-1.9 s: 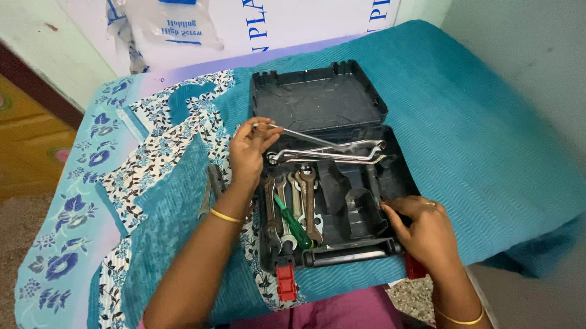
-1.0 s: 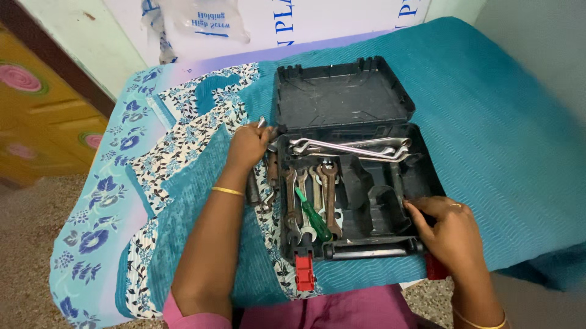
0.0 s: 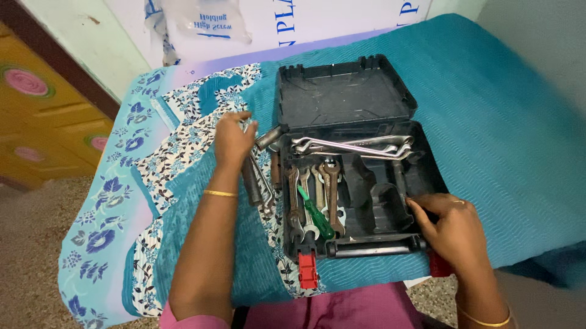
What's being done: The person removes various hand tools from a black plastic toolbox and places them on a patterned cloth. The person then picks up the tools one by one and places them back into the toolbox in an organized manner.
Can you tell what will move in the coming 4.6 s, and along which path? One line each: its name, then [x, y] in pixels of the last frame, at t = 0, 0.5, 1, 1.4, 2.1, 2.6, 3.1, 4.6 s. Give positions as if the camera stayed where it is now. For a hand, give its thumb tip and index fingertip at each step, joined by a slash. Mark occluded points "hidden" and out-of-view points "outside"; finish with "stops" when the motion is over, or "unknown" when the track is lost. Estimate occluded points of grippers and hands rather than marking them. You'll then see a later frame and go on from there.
long chrome ring spanner: [259, 166] [255, 160] [257, 177] [253, 174] [251, 169] [366, 81] [324, 113] [344, 141]
left hand: [254, 124]/[248, 117] [220, 119]/[229, 101] [250, 138]/[243, 132] [249, 143]/[239, 135] [237, 133]/[227, 142] [318, 21]/[309, 21] [271, 100]/[270, 97] [258, 136]/[253, 127]

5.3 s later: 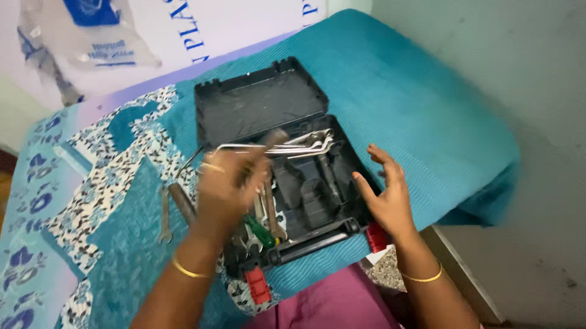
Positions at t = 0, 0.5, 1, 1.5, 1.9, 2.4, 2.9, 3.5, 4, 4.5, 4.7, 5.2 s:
short steel socket: [271, 143] [338, 179] [338, 179] [338, 179] [338, 179] hidden hidden hidden hidden hidden hidden hidden
dark tubular box spanner: [183, 205] [183, 205] [190, 208] [161, 190] [313, 168] [338, 170] stops
small open-end wrench: [165, 215] [165, 215] [165, 215] [165, 215] [165, 215] [165, 215] [165, 215] [167, 175] [233, 184] stops
rusty tubular box spanner: [205, 190] [205, 190] [205, 190] [205, 190] [205, 190] [205, 190] [205, 190] [205, 190] [205, 190] [182, 177] [158, 171] [334, 177]
left hand: [264, 165]/[255, 151] [255, 163]/[257, 159] [178, 188]/[171, 182] [168, 188]/[151, 181] [309, 180]/[318, 155] [316, 176]/[339, 153] [125, 173]/[123, 166] [160, 163]/[154, 153] [196, 174]/[181, 167] [203, 189]/[181, 164] [160, 170]/[153, 181] [318, 170]/[339, 173]
right hand: [355, 177]/[372, 149] [346, 184]/[346, 171] [358, 185]/[353, 180] [346, 185]/[347, 172] [352, 175]/[361, 153] [349, 176]/[349, 163] [348, 204]/[341, 175] [350, 204]/[343, 176] [348, 203]/[343, 176] [352, 210]/[348, 165] [360, 226]/[349, 176] [359, 239]/[349, 185]

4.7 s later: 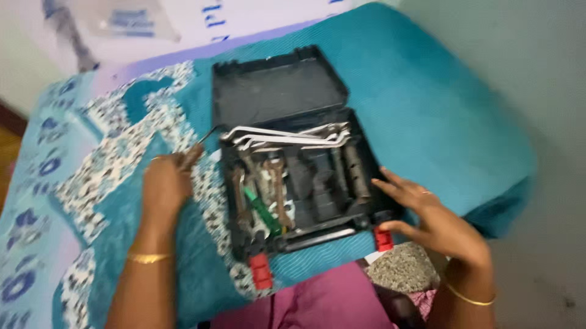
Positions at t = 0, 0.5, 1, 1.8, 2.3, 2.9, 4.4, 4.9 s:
rusty tubular box spanner: [191, 157] [361, 182] [351, 181] stops
flat dark wrench: hidden hidden hidden [223, 146] [232, 150] [262, 200] hidden hidden
thin metal rod: [208, 135] [208, 135] [208, 135] [208, 135] [215, 140] [221, 145] hidden hidden
bunch of chrome ring spanners: [287, 138] [287, 138] [287, 138] [287, 138] [287, 138] [287, 138] [298, 147] [304, 144]
left hand: [193, 157]/[185, 167] [346, 173]/[366, 178] [237, 131]/[247, 126] [209, 148]/[206, 142] [210, 136]/[193, 123] [214, 153]/[199, 140] [318, 160]/[315, 142] [317, 158]/[316, 138]
right hand: [383, 233]/[376, 182] [380, 246]/[375, 192] [363, 216]/[361, 180] [366, 202]/[359, 178] [366, 204]/[359, 177] [365, 204]/[358, 180] [361, 246]/[372, 225] [363, 246]/[371, 224]

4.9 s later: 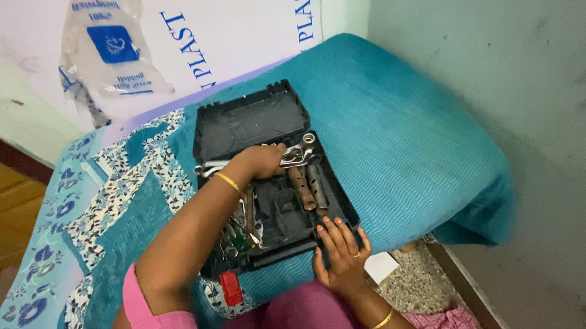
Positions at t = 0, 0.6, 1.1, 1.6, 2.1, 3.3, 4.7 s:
dark tubular box spanner: [317, 186] [317, 186] [317, 186] [317, 186] hidden [276, 137] [153, 217]
rusty tubular box spanner: [301, 188] [301, 188] [301, 188] [301, 188] [308, 204] [264, 145] [179, 212]
bunch of chrome ring spanners: [261, 160] [222, 105] [173, 195] [169, 192] stops
left hand: [282, 172]/[280, 154] [239, 122]/[216, 81] [188, 178]/[164, 163] [202, 147]/[204, 136] [308, 240]/[330, 205] [286, 152]/[275, 142] [314, 195]/[298, 176]
right hand: [319, 248]/[321, 226] [323, 247]/[324, 226] [324, 251]/[326, 231] [326, 251]/[328, 232] [327, 249]/[347, 226] [331, 249]/[341, 226] [325, 250]/[337, 228]

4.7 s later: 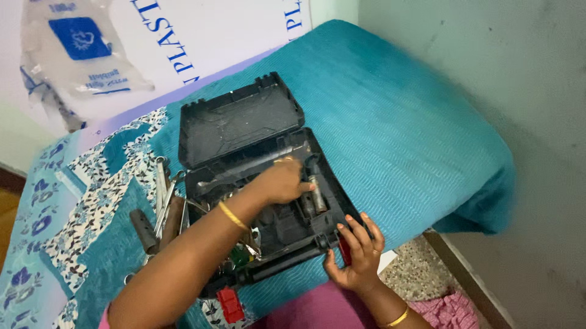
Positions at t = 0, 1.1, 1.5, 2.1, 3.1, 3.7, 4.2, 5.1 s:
short steel socket: [317, 195] [314, 198] [304, 191] [301, 190] [306, 193] [170, 184] [146, 219] [146, 219]
slim dark socket: [306, 201] [301, 194] [251, 186] [153, 169] hidden hidden hidden [185, 200]
bunch of flat wrenches: [251, 239] [251, 239] [251, 239] [251, 239] [251, 239] [251, 239] [251, 239] [234, 220]
left hand: [314, 190]/[295, 171] [298, 183]/[310, 185] [288, 172]/[288, 169] [178, 171]/[166, 158] [315, 180]/[309, 177] [170, 172]/[148, 156] [188, 219]/[202, 204] [240, 243]/[258, 232]

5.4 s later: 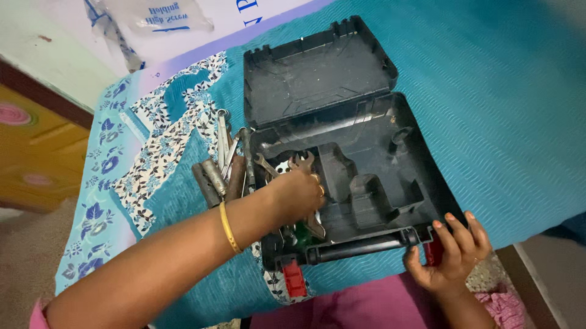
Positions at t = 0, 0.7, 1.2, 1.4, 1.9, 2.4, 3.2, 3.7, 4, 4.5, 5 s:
bunch of flat wrenches: [298, 187] [241, 145] [209, 158] [166, 182] stops
green screwdriver and wrenches bunch: [297, 232] [297, 232] [297, 232] [297, 232] [288, 228] [281, 218] [268, 221] [209, 136] [238, 165] [226, 156] hidden
left hand: [303, 208]/[310, 202] [240, 167]/[229, 158] [234, 157]/[210, 155] [262, 173]/[267, 162] [309, 240]/[288, 218] [298, 256]/[286, 222] [288, 217]/[286, 221] [193, 120]/[223, 134] [240, 147]/[214, 126] [294, 202]/[279, 190] [264, 160]/[254, 169]
right hand: [415, 243]/[437, 224] [418, 240]/[440, 220] [371, 323]/[376, 298] outside/[358, 326] outside [327, 248]/[333, 231] [329, 244]/[337, 229] [330, 242]/[338, 229] stops

